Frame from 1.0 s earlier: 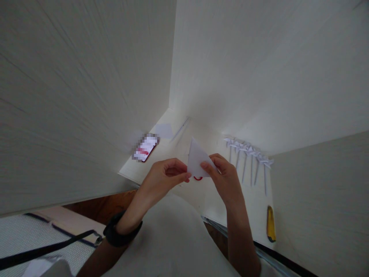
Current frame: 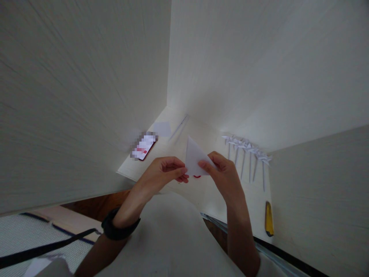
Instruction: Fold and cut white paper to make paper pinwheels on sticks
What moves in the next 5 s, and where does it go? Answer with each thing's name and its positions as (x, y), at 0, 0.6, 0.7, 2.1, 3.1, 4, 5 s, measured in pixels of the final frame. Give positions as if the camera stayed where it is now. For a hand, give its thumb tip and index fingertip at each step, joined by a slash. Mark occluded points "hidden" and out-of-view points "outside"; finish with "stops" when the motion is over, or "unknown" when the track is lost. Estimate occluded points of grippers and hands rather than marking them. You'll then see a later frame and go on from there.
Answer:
white folded paper square: (195, 159) (196, 162) (196, 163) (196, 162) (189, 153) (194, 160) (197, 168)
left hand: (189, 169)/(189, 173) (190, 172)/(185, 175) (189, 172)/(186, 176) (185, 167)/(182, 171) (180, 160)/(177, 165) (185, 168)/(183, 173) (183, 169)/(181, 175)
right hand: (199, 161)/(205, 170) (201, 159)/(201, 162) (202, 160)/(203, 163) (204, 160)/(204, 166) (203, 157)/(204, 158) (192, 157)/(194, 162) (199, 152)/(201, 159)

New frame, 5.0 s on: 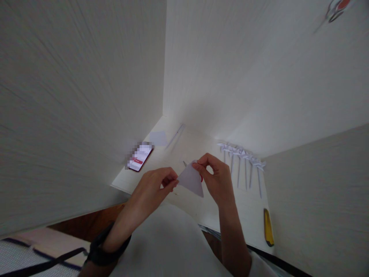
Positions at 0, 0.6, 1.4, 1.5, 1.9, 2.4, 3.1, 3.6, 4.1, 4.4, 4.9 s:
white folded paper square: (192, 179) (191, 181) (189, 176) (189, 176) (189, 177) (186, 181) (180, 184) (180, 182) (180, 176) (177, 178) (158, 167)
left hand: (179, 181)/(177, 187) (177, 182)/(177, 187) (178, 180)/(175, 184) (178, 179)/(176, 183) (178, 178)/(177, 180) (181, 171)/(180, 172) (177, 169)/(179, 173) (178, 168)/(180, 172) (174, 166)/(175, 166) (181, 170)/(180, 173) (158, 157)/(157, 159)
right hand: (194, 163)/(196, 170) (194, 164)/(196, 169) (194, 166)/(194, 169) (193, 167)/(194, 169) (193, 166)/(193, 170) (189, 168)/(191, 172) (182, 171)/(183, 174) (183, 172)/(184, 174) (190, 173)/(189, 174) (187, 174)/(186, 175) (204, 169)/(205, 169)

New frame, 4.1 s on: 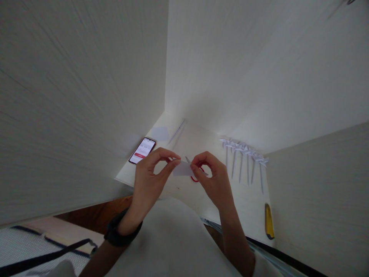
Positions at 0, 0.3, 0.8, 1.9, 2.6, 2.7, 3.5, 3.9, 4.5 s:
white folded paper square: (183, 169) (181, 171) (162, 159) (184, 165) (187, 164) (187, 163) (188, 170) stops
left hand: (178, 159)/(179, 159) (184, 163)/(184, 166) (162, 150)/(161, 151) (182, 162)/(185, 166) (183, 162)/(186, 164) (184, 162)/(186, 164) (180, 167)/(183, 168) (169, 161)/(171, 162) (178, 164)/(180, 158)
right hand: (194, 167)/(193, 167) (190, 167)/(190, 168) (208, 163)/(208, 163) (190, 165)/(191, 168) (197, 164)/(196, 169) (195, 165)/(195, 169) (198, 169)/(198, 173) (202, 169)/(203, 173) (200, 168)/(200, 171)

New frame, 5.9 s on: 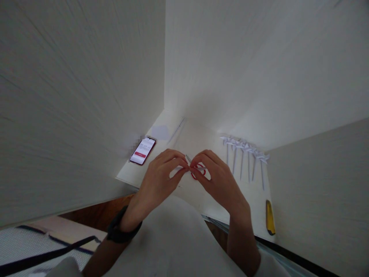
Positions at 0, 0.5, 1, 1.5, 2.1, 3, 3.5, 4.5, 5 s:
white folded paper square: (187, 168) (175, 160) (182, 156) (184, 158) (183, 159) (181, 168) (183, 161) (189, 164) (191, 166)
left hand: (187, 166)/(189, 168) (172, 156)/(173, 159) (177, 155)/(173, 147) (188, 172)/(184, 144) (181, 159)/(186, 159) (184, 164)/(186, 155) unknown
right hand: (192, 167)/(191, 169) (205, 163)/(205, 165) (190, 165)/(191, 170) (193, 164)/(199, 170) (198, 162)/(200, 163) (194, 169)/(179, 162) (201, 170)/(181, 156) (194, 161)/(196, 163) (194, 159)/(197, 165)

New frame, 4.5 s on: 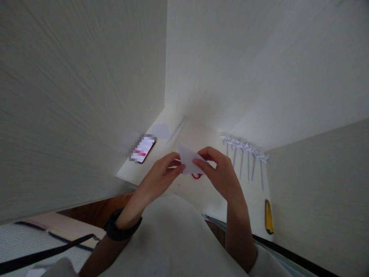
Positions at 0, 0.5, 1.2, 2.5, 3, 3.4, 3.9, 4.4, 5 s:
white folded paper square: (190, 162) (191, 164) (192, 165) (191, 166) (190, 166) (188, 161) (182, 163) stops
left hand: (188, 165)/(191, 162) (190, 170)/(189, 172) (193, 177)/(188, 179) (188, 169)/(182, 177) (189, 175)/(183, 177) (185, 167)/(176, 174) (187, 163)/(186, 159) (186, 160)/(183, 158) (187, 159)/(185, 161)
right hand: (195, 159)/(196, 161) (194, 157)/(197, 164) (191, 166)/(198, 174) (195, 161)/(197, 167) (194, 159)/(197, 165) (196, 159)/(198, 162) (191, 161)/(193, 167) (191, 160)/(193, 161) (189, 161)/(190, 162)

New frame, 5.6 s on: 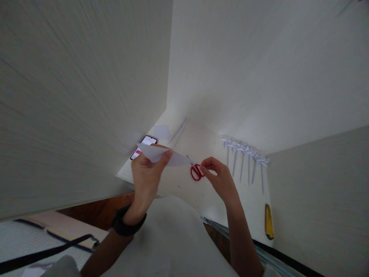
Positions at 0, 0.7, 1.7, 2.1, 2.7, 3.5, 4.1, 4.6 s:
white folded paper square: (162, 156) (183, 163) (190, 171) (193, 167) (200, 162) (186, 163) (172, 155) (184, 163)
left hand: (172, 151)/(170, 153) (175, 155)/(168, 140) (182, 164)/(184, 166) (179, 164)/(181, 166) (163, 153)/(164, 155) (182, 160)/(184, 163) (169, 153)/(171, 156) (180, 158)/(181, 159)
right hand: (199, 166)/(201, 168) (199, 161)/(197, 164) (198, 162)/(196, 166) (208, 159)/(205, 163) (214, 156)/(211, 159) (191, 161)/(188, 162) (219, 154)/(216, 154) (200, 156)/(201, 159)

